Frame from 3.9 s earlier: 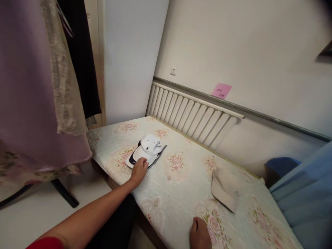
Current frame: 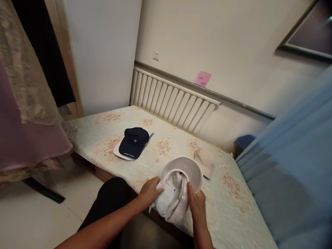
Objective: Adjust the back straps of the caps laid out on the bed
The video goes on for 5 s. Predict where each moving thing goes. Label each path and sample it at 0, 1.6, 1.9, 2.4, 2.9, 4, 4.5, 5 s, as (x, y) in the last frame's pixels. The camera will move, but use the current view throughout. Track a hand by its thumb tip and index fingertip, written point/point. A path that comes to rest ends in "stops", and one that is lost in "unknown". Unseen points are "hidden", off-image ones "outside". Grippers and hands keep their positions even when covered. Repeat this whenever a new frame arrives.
white baseball cap: (177, 190) (173, 191) (177, 183) (175, 181) (170, 185) (168, 183) stops
left hand: (161, 189)/(160, 187) (169, 190)/(168, 186) (168, 191)/(172, 182) (164, 196)/(169, 189) (167, 193)/(170, 188) (163, 221)/(164, 221) (172, 202)/(173, 197) (174, 197)/(175, 191)
right hand: (190, 182)/(186, 185) (183, 183)/(180, 184) (189, 177)/(187, 179) (188, 172)/(187, 174) unknown

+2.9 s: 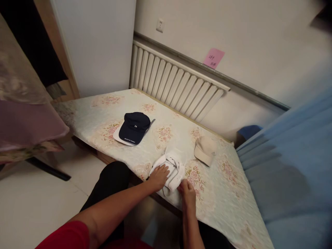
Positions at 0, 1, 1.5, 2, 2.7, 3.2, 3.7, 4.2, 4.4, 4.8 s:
white baseball cap: (170, 170) (169, 169) (168, 167) (166, 168) (168, 169) (166, 171) (168, 178) (172, 187) (174, 185) (173, 203)
left hand: (167, 177)/(170, 173) (163, 203)/(164, 203) (172, 186)/(173, 182) (174, 182)/(175, 177) (174, 188)/(175, 176) (177, 176)/(179, 172) (172, 164)/(177, 169) (172, 168)/(181, 175) (176, 176)/(184, 179) (183, 194)/(186, 196)

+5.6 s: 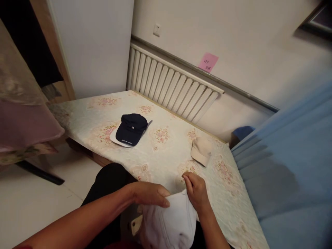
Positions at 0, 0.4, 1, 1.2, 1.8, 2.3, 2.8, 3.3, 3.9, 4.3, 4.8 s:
white baseball cap: (171, 219) (160, 226) (168, 223) (168, 224) (173, 227) (170, 232) (180, 206) (176, 166) (166, 185) stops
left hand: (172, 209)/(169, 212) (177, 209)/(168, 208) (170, 207)/(168, 211) (173, 208)/(171, 210) (170, 207)/(164, 212) (173, 204)/(167, 207) (157, 172)/(164, 173) (169, 148)/(169, 148) (167, 178)/(166, 178) (167, 184)/(167, 186) (167, 185)/(166, 188)
right hand: (184, 177)/(181, 180) (176, 185)/(169, 190) (184, 185)/(181, 193) (181, 190)/(178, 201) (184, 196)/(189, 207) (173, 206)/(176, 213) (197, 178)/(197, 181) (199, 152)/(198, 152) (186, 183)/(188, 187) (185, 185)/(184, 184) (184, 182)/(183, 190)

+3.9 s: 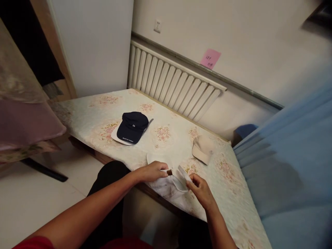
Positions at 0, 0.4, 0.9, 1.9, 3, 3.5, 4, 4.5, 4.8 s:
left hand: (167, 176)/(166, 176) (168, 181)/(167, 184) (167, 183)/(167, 186) (167, 184)/(168, 188) (166, 187)/(169, 190) (168, 189)/(169, 192) stops
right hand: (187, 180)/(188, 185) (185, 183)/(185, 181) (185, 180)/(184, 188) (180, 186)/(180, 193) (180, 188)/(179, 195) stops

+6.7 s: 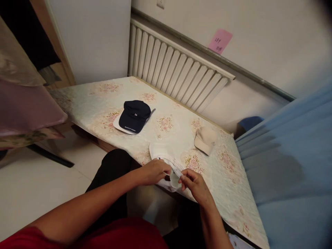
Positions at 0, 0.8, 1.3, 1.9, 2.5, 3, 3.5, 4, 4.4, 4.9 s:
left hand: (166, 174)/(167, 177) (160, 179)/(162, 181) (159, 181)/(163, 182) (160, 182)/(164, 186) (163, 182)/(165, 187) (167, 181)/(166, 185) (166, 180)/(169, 184) (167, 178)/(168, 179) (168, 179)/(168, 178) (169, 180)/(169, 178)
right hand: (180, 176)/(180, 181) (174, 180)/(170, 185) (173, 183)/(169, 186) (173, 184)/(170, 189) (172, 184)/(171, 189) (173, 182)/(171, 186) (173, 181)/(173, 187) (172, 179)/(173, 184) stops

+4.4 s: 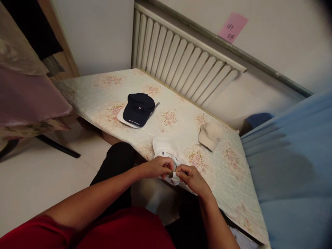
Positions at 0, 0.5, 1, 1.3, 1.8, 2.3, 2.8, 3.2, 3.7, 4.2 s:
left hand: (172, 173)/(172, 172) (173, 174)/(173, 172) (173, 174)/(173, 171) (173, 172)/(172, 170) (174, 172)/(172, 169) (170, 168)/(172, 166) (175, 165)/(170, 168) (172, 168)/(168, 170) (167, 168)/(165, 169) (167, 167)/(164, 166)
right hand: (177, 173)/(177, 177) (175, 174)/(175, 178) (177, 174)/(175, 175) (176, 174)/(175, 172) (176, 173)/(174, 173) (174, 173)/(173, 169) (178, 173)/(177, 169) (178, 174)/(177, 171) (179, 175)/(178, 172) (188, 173)/(187, 169)

